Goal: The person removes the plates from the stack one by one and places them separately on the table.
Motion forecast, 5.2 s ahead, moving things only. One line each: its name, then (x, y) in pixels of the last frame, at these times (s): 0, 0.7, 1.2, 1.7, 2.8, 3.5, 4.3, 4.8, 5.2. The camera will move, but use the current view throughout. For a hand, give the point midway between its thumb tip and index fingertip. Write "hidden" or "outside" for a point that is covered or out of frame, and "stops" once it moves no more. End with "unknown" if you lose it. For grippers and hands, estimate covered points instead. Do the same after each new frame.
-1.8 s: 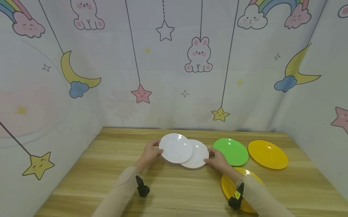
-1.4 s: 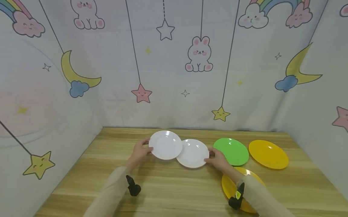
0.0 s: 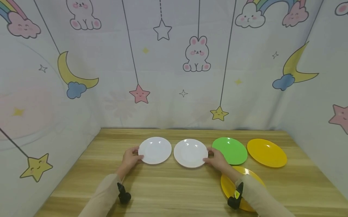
white plastic plate: (191, 153) (191, 153) (191, 153) (191, 153) (191, 153) (190, 153) (187, 152) (184, 150) (174, 148)
left hand: (139, 152) (131, 148) (142, 144) (165, 143) (175, 157) (174, 152) (171, 149) (168, 147) (157, 145)

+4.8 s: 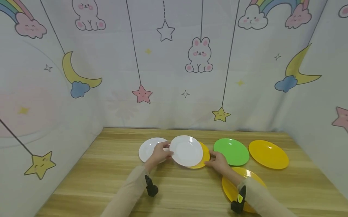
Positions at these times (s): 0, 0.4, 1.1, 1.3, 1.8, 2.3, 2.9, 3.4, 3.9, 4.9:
white plastic plate: (186, 151) (176, 148) (151, 138) (142, 136) (128, 138) (120, 143) (120, 147) (121, 149) stops
left hand: (169, 147) (159, 145) (134, 139) (125, 138) (112, 141) (105, 147) (105, 152) (108, 155) stops

